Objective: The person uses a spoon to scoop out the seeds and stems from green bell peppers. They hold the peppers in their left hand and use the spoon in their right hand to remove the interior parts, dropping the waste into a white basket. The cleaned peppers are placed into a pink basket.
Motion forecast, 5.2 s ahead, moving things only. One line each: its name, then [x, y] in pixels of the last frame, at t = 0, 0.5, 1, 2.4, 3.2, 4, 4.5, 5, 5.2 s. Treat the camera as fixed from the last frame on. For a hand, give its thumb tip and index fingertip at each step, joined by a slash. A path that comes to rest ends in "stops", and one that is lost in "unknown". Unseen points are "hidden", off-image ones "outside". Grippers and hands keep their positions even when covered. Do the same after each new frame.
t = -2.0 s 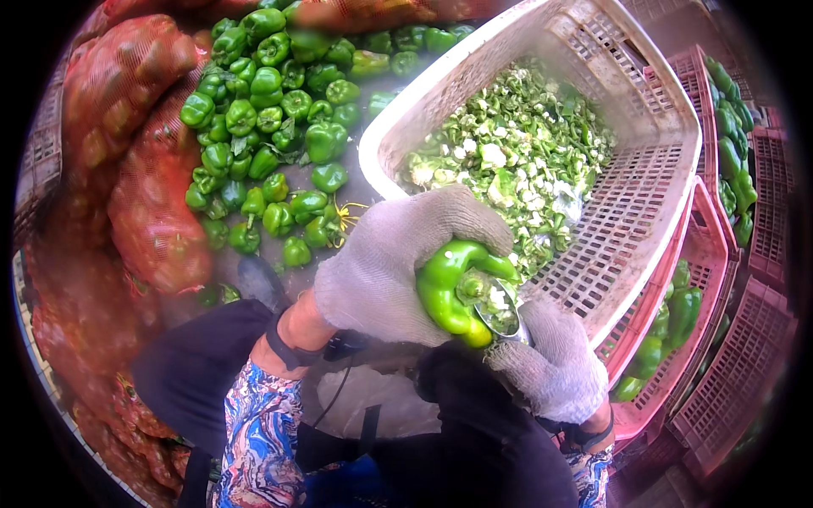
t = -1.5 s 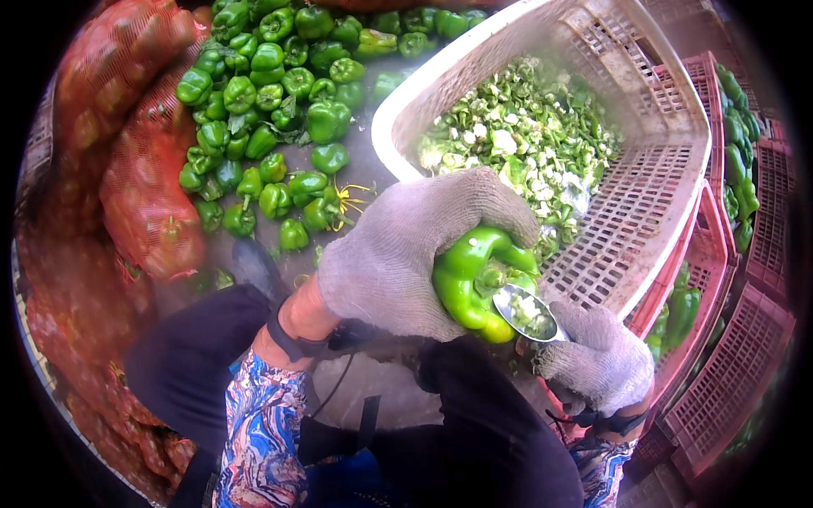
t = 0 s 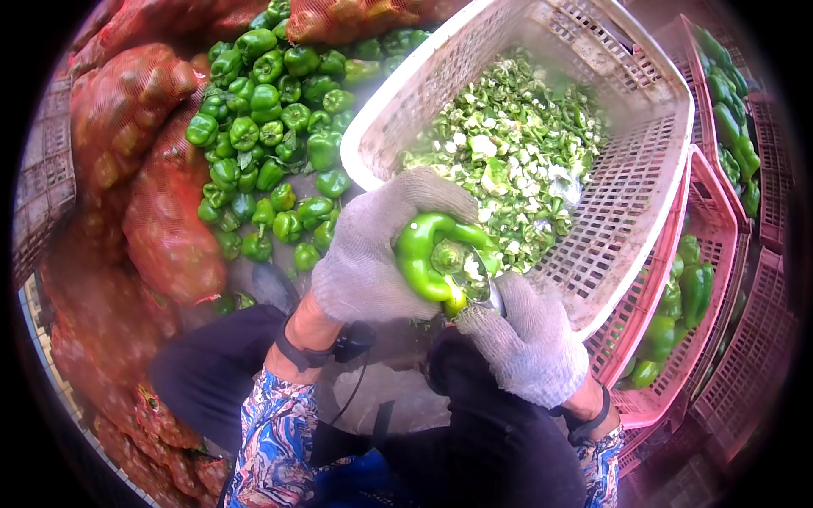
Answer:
metal coring spoon: [483, 282] [483, 271] [455, 260] [570, 277] [568, 335] [627, 272] [638, 226] [576, 274] [579, 257]
green pepper with yellowish patch: [443, 259] [431, 259] [400, 256] [505, 329] [533, 307] [533, 301] [538, 305] [501, 259] [506, 243]
left hand: [460, 282]/[465, 215] [441, 294]/[454, 207] [417, 306]/[425, 192] [505, 334]/[531, 290] [510, 309]/[553, 265] [525, 298]/[549, 263] [522, 298]/[557, 266] [508, 277]/[507, 204] [526, 296]/[503, 189]
right hand: [471, 339]/[468, 319] [480, 317]/[470, 309] [457, 310]/[458, 299] [518, 346]/[516, 296] [551, 378]/[579, 354] [608, 284]/[576, 305] [585, 276]/[579, 271] [562, 266]/[547, 282] [569, 299]/[540, 326]

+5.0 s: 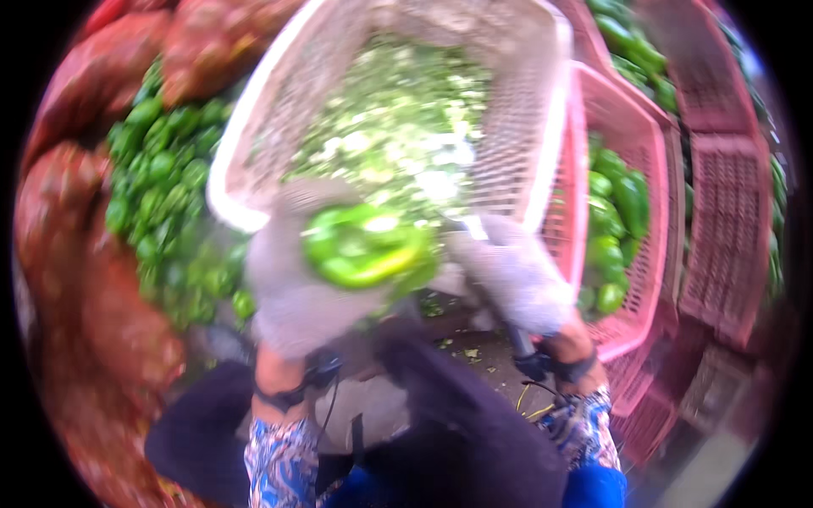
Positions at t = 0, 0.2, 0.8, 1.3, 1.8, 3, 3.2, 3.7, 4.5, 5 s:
metal coring spoon: [470, 231] [449, 214] [495, 200] [523, 191] [537, 176] [283, 292] [270, 277] [289, 316] [278, 304] [280, 308]
green pepper with yellowish patch: [368, 246] [365, 230] hidden hidden hidden hidden hidden hidden hidden hidden
large green bell pepper: [229, 202] [229, 202] [229, 202] [232, 200] [226, 207] [202, 272] [214, 254] [196, 311] [214, 298] [209, 302]
left hand: [391, 261]/[347, 194] [405, 273]/[349, 182] [439, 297]/[425, 247] [259, 192]/[223, 192] [249, 208]/[214, 194] [149, 310]/[191, 227] [152, 296]/[201, 216] [139, 350]/[198, 221] [171, 292]/[194, 250] [154, 292]/[180, 255]
right hand: [446, 230]/[447, 250] [447, 260]/[443, 296] [660, 317]/[642, 309] [501, 216]/[513, 215] [516, 212]/[527, 212] [318, 332]/[309, 310] [312, 339]/[285, 320] [303, 347]/[319, 313] [294, 334]/[307, 308] [284, 343]/[305, 303]

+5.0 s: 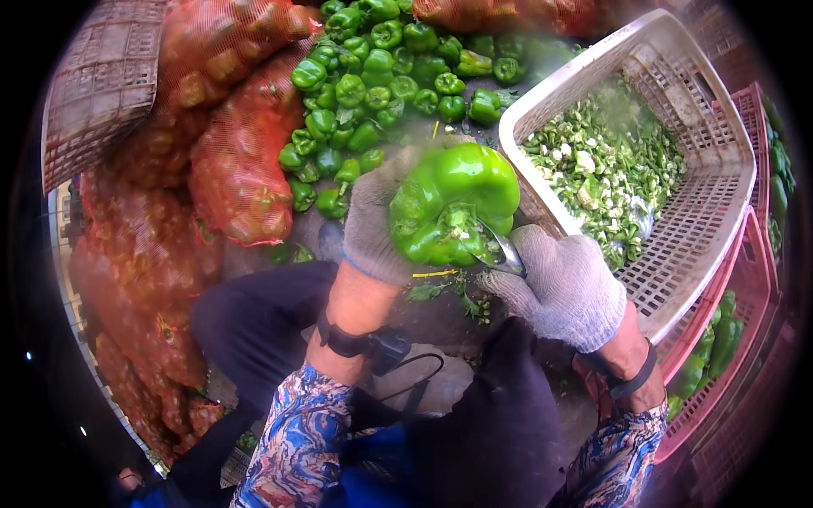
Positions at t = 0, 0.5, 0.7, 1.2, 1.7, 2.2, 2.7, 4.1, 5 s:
metal coring spoon: [499, 251] [511, 256] [516, 256] [542, 294] [517, 278] [512, 271] [567, 245] [670, 257] [669, 244]
large green bell pepper: [453, 203] [467, 214] [465, 213] [507, 247] [478, 231] [476, 224] [435, 99] [419, 138] hidden
left hand: [397, 151]/[458, 143] [454, 201]/[469, 157] [472, 217]/[461, 158] [505, 246]/[504, 193] [415, 209]/[459, 190] [468, 251]/[480, 216] [424, 178]/[407, 174] [461, 196]/[439, 163] [726, 397]/[754, 311]
right hand: [486, 283]/[521, 261] [505, 289]/[545, 269] [519, 291]/[552, 257] [525, 336]/[546, 307] [492, 305]/[523, 285] [488, 306]/[503, 271] [551, 271]/[557, 255] [654, 268]/[623, 294] [633, 222]/[607, 202]

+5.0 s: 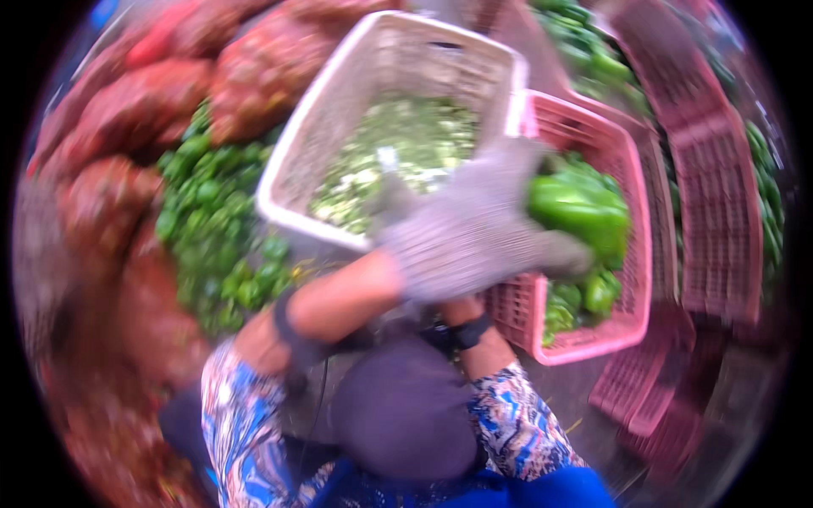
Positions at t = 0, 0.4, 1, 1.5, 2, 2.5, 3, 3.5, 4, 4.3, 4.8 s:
metal coring spoon: [363, 195] [359, 192] [399, 163] [415, 158] [302, 270] [294, 285] [288, 283] [287, 282] [294, 291] [287, 297] [287, 308]
green bell pepper with long stem: [240, 305] [240, 305] [240, 305] [246, 294] [206, 266] [230, 272] [231, 272] [237, 272] [231, 268] [241, 266] [218, 254]
left hand: [503, 243]/[461, 159] [171, 279]/[167, 283] [238, 295]/[222, 279] [261, 307]/[252, 299] [246, 290]/[241, 249] [271, 286]/[249, 262] [266, 286]/[252, 272] [272, 297]/[266, 273] [265, 306]/[249, 266] [199, 237]/[165, 200] [256, 292]/[246, 266]
right hand: [338, 204]/[323, 206] [377, 184]/[339, 209] [410, 186]/[389, 169] [432, 178]/[399, 188] [297, 289]/[311, 280] [307, 302]/[301, 295] [292, 309]/[300, 298] [288, 299]/[305, 299] [288, 315]/[301, 294] [283, 321]/[289, 291] [278, 329]/[295, 307]

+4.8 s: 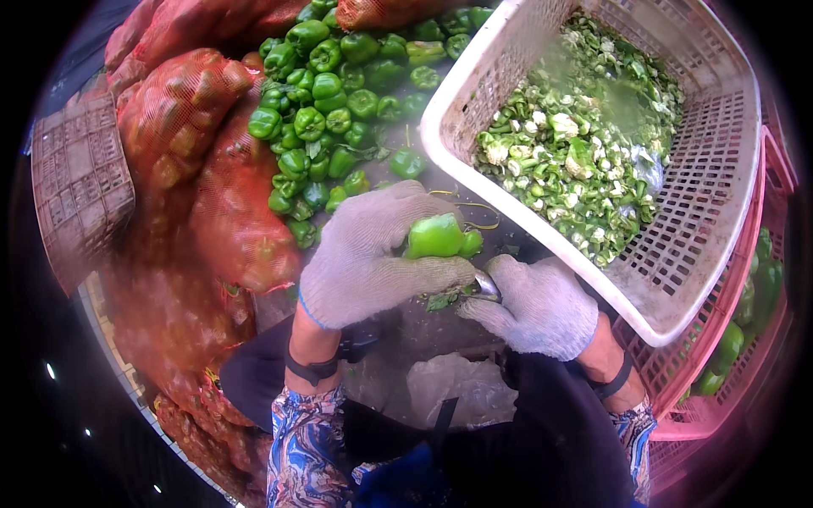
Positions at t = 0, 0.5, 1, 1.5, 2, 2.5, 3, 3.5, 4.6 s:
metal coring spoon: [483, 287] [470, 268] [468, 213] [468, 206] [480, 234] [530, 250] [507, 238] [544, 241] hidden
green bell pepper with long stem: [442, 239] [366, 217] [424, 231] [420, 230] [435, 255] [480, 283] [459, 255] [473, 270] hidden
left hand: [458, 269]/[451, 221] [369, 215]/[378, 190] [450, 250]/[422, 213] [425, 248]/[413, 227] [412, 232]/[409, 212] [440, 115]/[405, 65] [475, 287]/[463, 237] [462, 267]/[458, 248] [328, 202]/[314, 197]
right hand: [462, 314]/[492, 287] [455, 311]/[478, 278] [423, 254]/[434, 225] [420, 252]/[437, 215] [443, 299]/[462, 244] [466, 321]/[484, 247] [471, 304]/[474, 234] [472, 314]/[494, 241] [758, 384]/[763, 374]

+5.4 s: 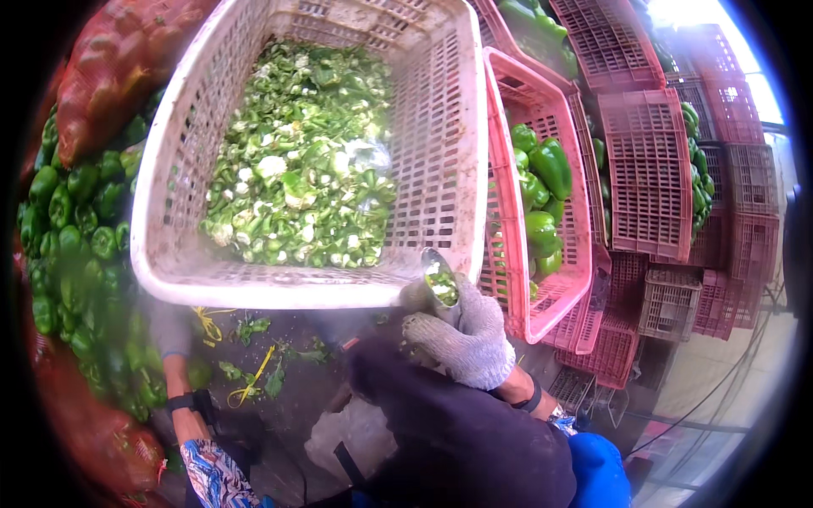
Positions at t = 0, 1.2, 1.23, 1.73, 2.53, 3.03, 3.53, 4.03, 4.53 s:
metal coring spoon: [441, 284] [497, 244] [492, 247] [497, 292] [491, 224] [479, 220] [474, 215] [479, 215] [556, 202]
white plastic basket: [311, 152] [310, 146] [305, 144] [298, 112] [289, 119] [293, 111] [290, 110] stops
pink plastic basket: [536, 203] [536, 203] [536, 203] [536, 203] [528, 205] [525, 200] [523, 198] [528, 201] [574, 213]
left hand: [178, 317]/[166, 296] [90, 333]/[87, 339] [89, 323]/[83, 327] [286, 251]/[265, 250] [278, 244]/[255, 248] [281, 240]/[259, 242] [274, 241]/[252, 242] [280, 236]/[251, 237] [271, 239]/[249, 244]
right hand: [406, 332]/[410, 270] [472, 283]/[461, 258] [470, 284]/[459, 259] [499, 329]/[483, 292] [496, 233]/[488, 229] [483, 233]/[485, 230] [481, 229]/[482, 233] [488, 226]/[484, 232] [554, 236]/[544, 240]

